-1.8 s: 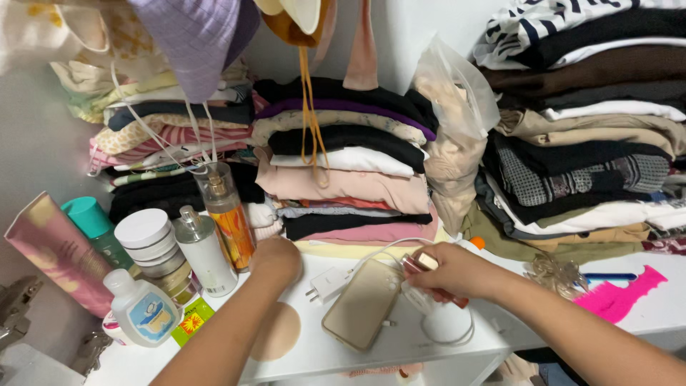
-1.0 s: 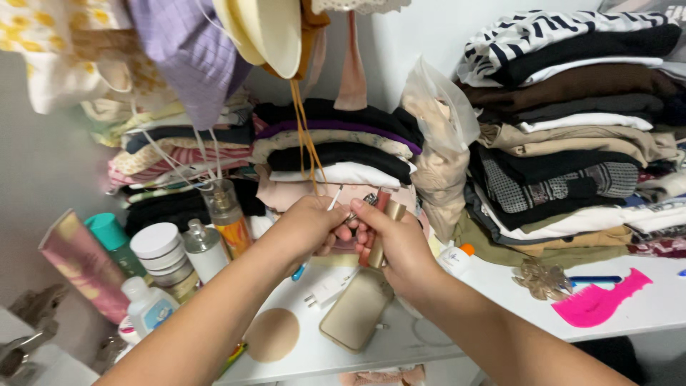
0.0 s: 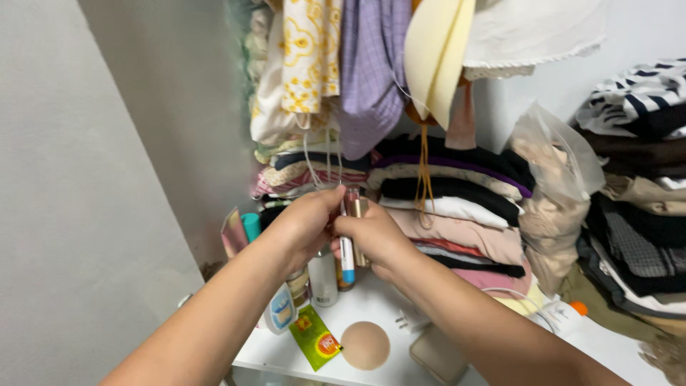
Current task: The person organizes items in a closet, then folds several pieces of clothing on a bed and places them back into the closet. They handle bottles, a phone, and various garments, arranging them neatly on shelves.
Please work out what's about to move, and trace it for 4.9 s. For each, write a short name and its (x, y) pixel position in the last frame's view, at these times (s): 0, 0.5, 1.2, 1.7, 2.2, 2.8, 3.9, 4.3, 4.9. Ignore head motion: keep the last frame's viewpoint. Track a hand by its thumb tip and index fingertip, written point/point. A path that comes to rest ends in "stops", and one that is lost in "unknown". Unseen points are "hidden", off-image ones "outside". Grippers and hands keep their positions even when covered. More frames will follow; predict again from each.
gold and pink lipstick tubes: (359, 220) (392, 245) (431, 270) (448, 269) (636, 276) outside outside outside outside
white thermometer with blue end: (346, 244) (382, 262) (424, 286) (438, 286) (626, 300) outside outside outside outside
stacked white cream jars: (292, 252) (295, 253) (290, 267) (280, 250) (472, 268) outside outside outside hidden
left hand: (342, 189)/(357, 200) (282, 271)/(298, 233) (278, 279)/(291, 252) (266, 260)/(278, 239) (443, 271)/(468, 250) outside outside outside outside
right hand: (333, 225)/(331, 215) (367, 239)/(364, 235) (407, 263)/(402, 260) (420, 262)/(417, 260) (596, 265)/(588, 256) outside outside outside outside

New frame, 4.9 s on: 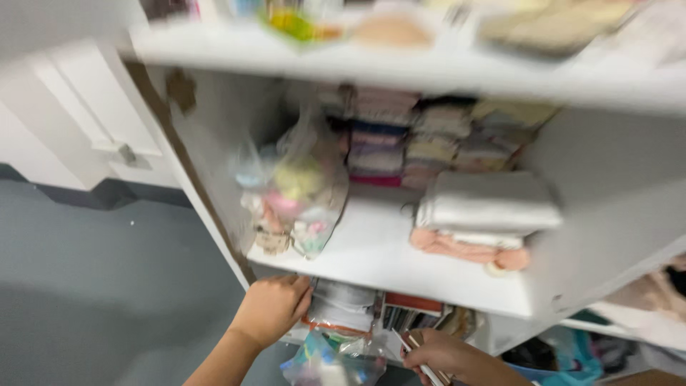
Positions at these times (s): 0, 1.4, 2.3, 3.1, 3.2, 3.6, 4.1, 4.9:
gold and pink lipstick tubes: (426, 360) (361, 271) hidden hidden hidden hidden hidden hidden
left hand: (308, 292)/(298, 296) (264, 337)/(274, 298) (417, 150)/(412, 121) outside outside outside outside outside
right hand: (406, 361)/(408, 357) (366, 275)/(366, 276) (502, 124)/(490, 76) (446, 70)/(447, 31) (454, 64)/(440, 34) outside outside outside

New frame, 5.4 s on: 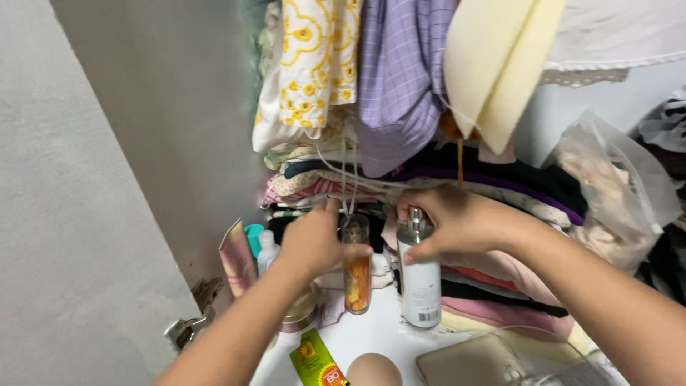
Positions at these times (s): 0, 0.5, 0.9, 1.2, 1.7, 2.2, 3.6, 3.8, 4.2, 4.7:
white spray bottle with silver top: (420, 273) (457, 305) (533, 321) outside outside outside hidden hidden hidden hidden
orange body mist bottle: (356, 266) (328, 265) (305, 255) stops
left hand: (364, 255)/(331, 204) (336, 252)/(322, 221) (426, 318)/(394, 287) (629, 368)/(584, 322) outside outside outside outside outside (285, 299)/(285, 288)
right hand: (408, 262)/(404, 218) (458, 298)/(442, 255) (535, 318)/(527, 268) outside outside outside outside outside outside (400, 314)/(383, 299)

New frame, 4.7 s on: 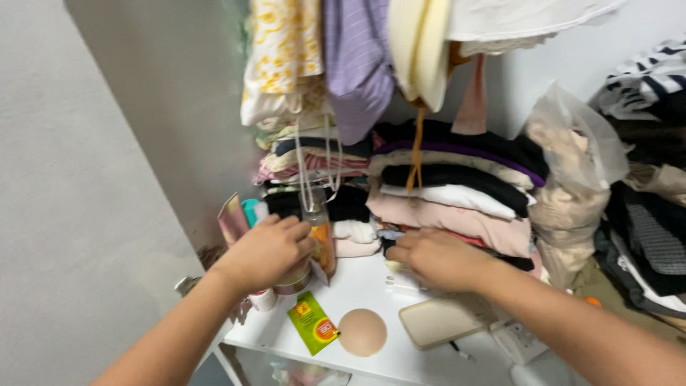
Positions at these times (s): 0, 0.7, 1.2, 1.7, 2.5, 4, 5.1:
green sachet: (313, 323) (321, 317) (329, 298) (321, 280) (300, 265) (219, 287) (219, 287)
small pink sachet: hidden (324, 272) (359, 274) (329, 287) (297, 294) hidden (218, 209)
left hand: (303, 262)/(302, 253) (315, 342)/(297, 305) (317, 303)/(313, 300) (307, 288)/(309, 291) (256, 317)/(254, 288) (194, 240)/(182, 238) (153, 235)/(152, 224)
right hand: (408, 272)/(392, 259) (342, 298)/(331, 282) (369, 285)/(367, 280) (338, 282)/(339, 279) (308, 280)/(310, 273) (224, 182)/(216, 180) (225, 197)/(216, 197)

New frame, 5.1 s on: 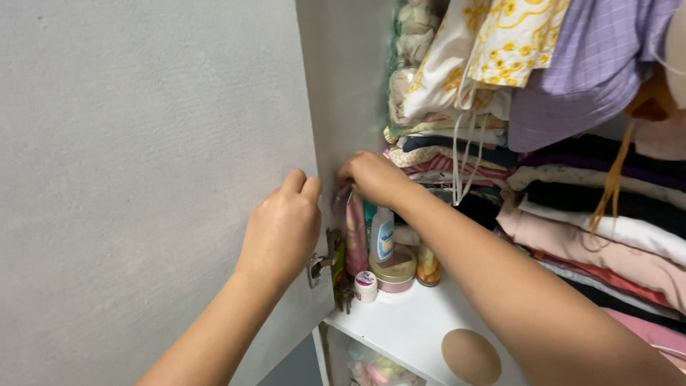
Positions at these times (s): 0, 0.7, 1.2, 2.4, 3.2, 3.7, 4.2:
round beige silicone pad: (472, 357) (472, 357) (475, 345) (468, 335) stops
phone in cream case: (591, 374) (591, 374) (582, 373) outside outside outside outside
white lotion bottle with orange cap: outside outside outside outside outside outside (505, 265)
left hand: (308, 207)/(310, 197) (393, 286)/(390, 270) (447, 361)/(459, 325) (470, 339)/(456, 301) outside outside/(612, 314) (404, 217)/(403, 187)
right hand: (354, 183)/(345, 181) (431, 250)/(417, 238) outside/(568, 343) outside outside outside (482, 251)/(494, 220)

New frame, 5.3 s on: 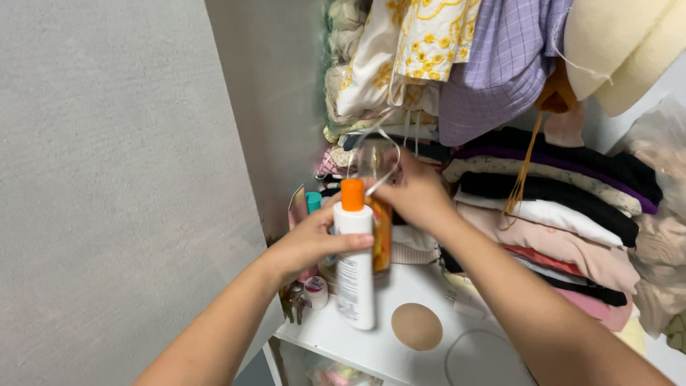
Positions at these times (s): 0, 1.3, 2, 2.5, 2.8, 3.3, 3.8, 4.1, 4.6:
small baby cologne bottle with blue label: hidden (389, 235) (388, 228) (388, 228) (388, 228) (388, 228) (387, 230) (356, 250) (351, 248)
orange body mist bottle: (378, 214) (301, 180) (339, 221) (341, 212) stops
white lotion bottle with orange cap: (354, 257) (332, 246) (361, 242) (332, 240) (321, 239) (325, 241) (334, 245) stops
left hand: (369, 240)/(369, 210) (349, 226)/(328, 205) (374, 244)/(351, 208) (311, 290)/(307, 274) (314, 296)/(307, 279) (314, 290)/(307, 278) (326, 298)/(312, 272) (336, 299)/(347, 281) (329, 304)/(341, 285)
right hand: (363, 186)/(382, 159) (380, 283)/(399, 249) (347, 267)/(363, 246) (330, 256)/(343, 242) (329, 260)/(337, 248) (336, 271)/(345, 273) (378, 237)/(399, 209) (360, 244)/(363, 238) (386, 282)/(411, 252)

